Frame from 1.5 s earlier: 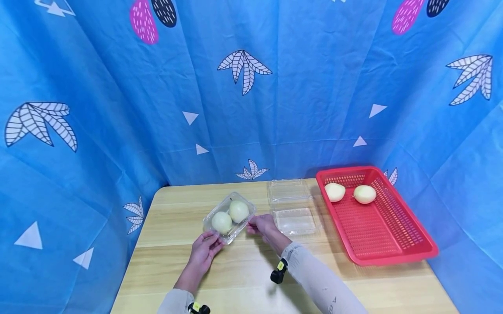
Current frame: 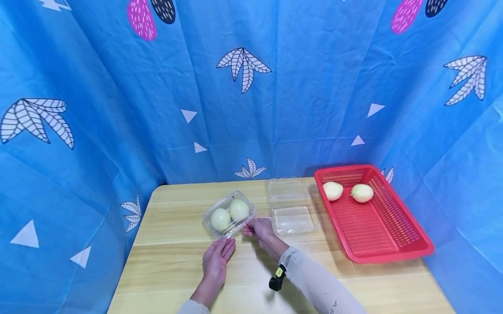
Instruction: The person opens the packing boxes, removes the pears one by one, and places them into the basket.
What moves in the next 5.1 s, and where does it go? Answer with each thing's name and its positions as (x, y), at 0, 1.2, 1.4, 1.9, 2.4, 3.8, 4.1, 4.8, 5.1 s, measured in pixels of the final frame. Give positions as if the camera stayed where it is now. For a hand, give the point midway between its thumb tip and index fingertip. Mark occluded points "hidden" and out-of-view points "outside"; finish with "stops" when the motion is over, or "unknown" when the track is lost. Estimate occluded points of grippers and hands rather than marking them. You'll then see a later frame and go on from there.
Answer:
left hand: (221, 239) (235, 231) (237, 230) (240, 228) (237, 229) (230, 231) stops

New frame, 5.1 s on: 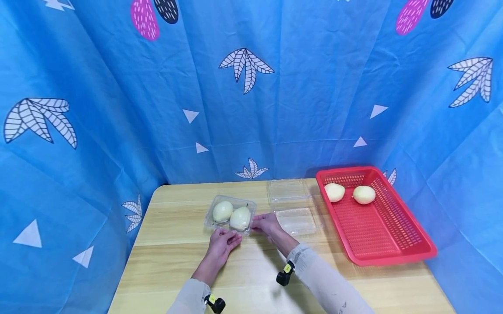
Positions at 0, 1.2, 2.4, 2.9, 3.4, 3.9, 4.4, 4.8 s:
left hand: (229, 232) (232, 232) (207, 226) (205, 225) (206, 228) (205, 230) (203, 233) (203, 234)
right hand: (248, 223) (246, 223) (246, 222) (246, 222) (251, 216) (251, 211) (247, 207) (248, 198)

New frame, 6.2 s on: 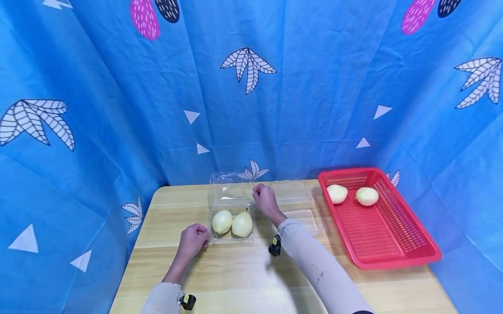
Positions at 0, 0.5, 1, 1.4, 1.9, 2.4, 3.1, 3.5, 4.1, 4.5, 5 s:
right hand: (251, 193) (253, 196) (253, 202) (253, 202) (253, 207) (253, 211) (252, 212) (251, 213) (251, 213) (251, 211) (239, 222)

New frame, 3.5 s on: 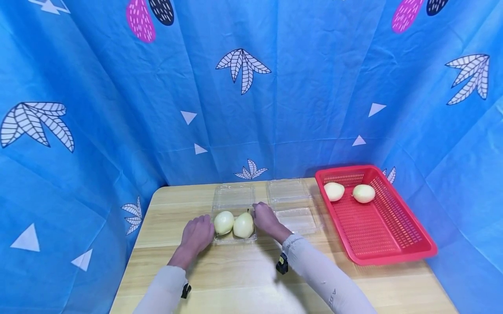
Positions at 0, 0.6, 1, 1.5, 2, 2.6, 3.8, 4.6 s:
pale yellow pear: (244, 225) (244, 225) (244, 225) (242, 226) (241, 225) (240, 226) (239, 222) (250, 214)
right hand: (249, 211) (249, 212) (249, 210) (237, 220) (237, 227) (235, 227) (235, 223) (246, 215)

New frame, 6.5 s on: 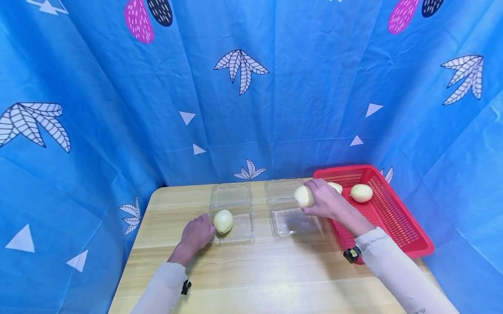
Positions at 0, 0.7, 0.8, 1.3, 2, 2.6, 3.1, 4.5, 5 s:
pale yellow pear: (304, 196) (324, 193) (327, 193) (336, 193) (338, 198) (338, 202) (338, 205) stops
right hand: (301, 198) (323, 193) (325, 193) (334, 193) (336, 197) (336, 203) (336, 206) (335, 205) (333, 196)

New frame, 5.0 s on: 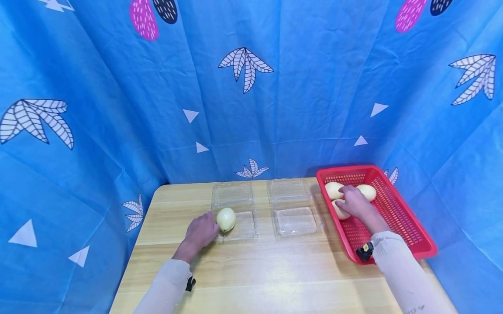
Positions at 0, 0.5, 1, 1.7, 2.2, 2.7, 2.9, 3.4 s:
right hand: (336, 197) (328, 187) (306, 187) (276, 196) (259, 201) (242, 207) (236, 209) (224, 216)

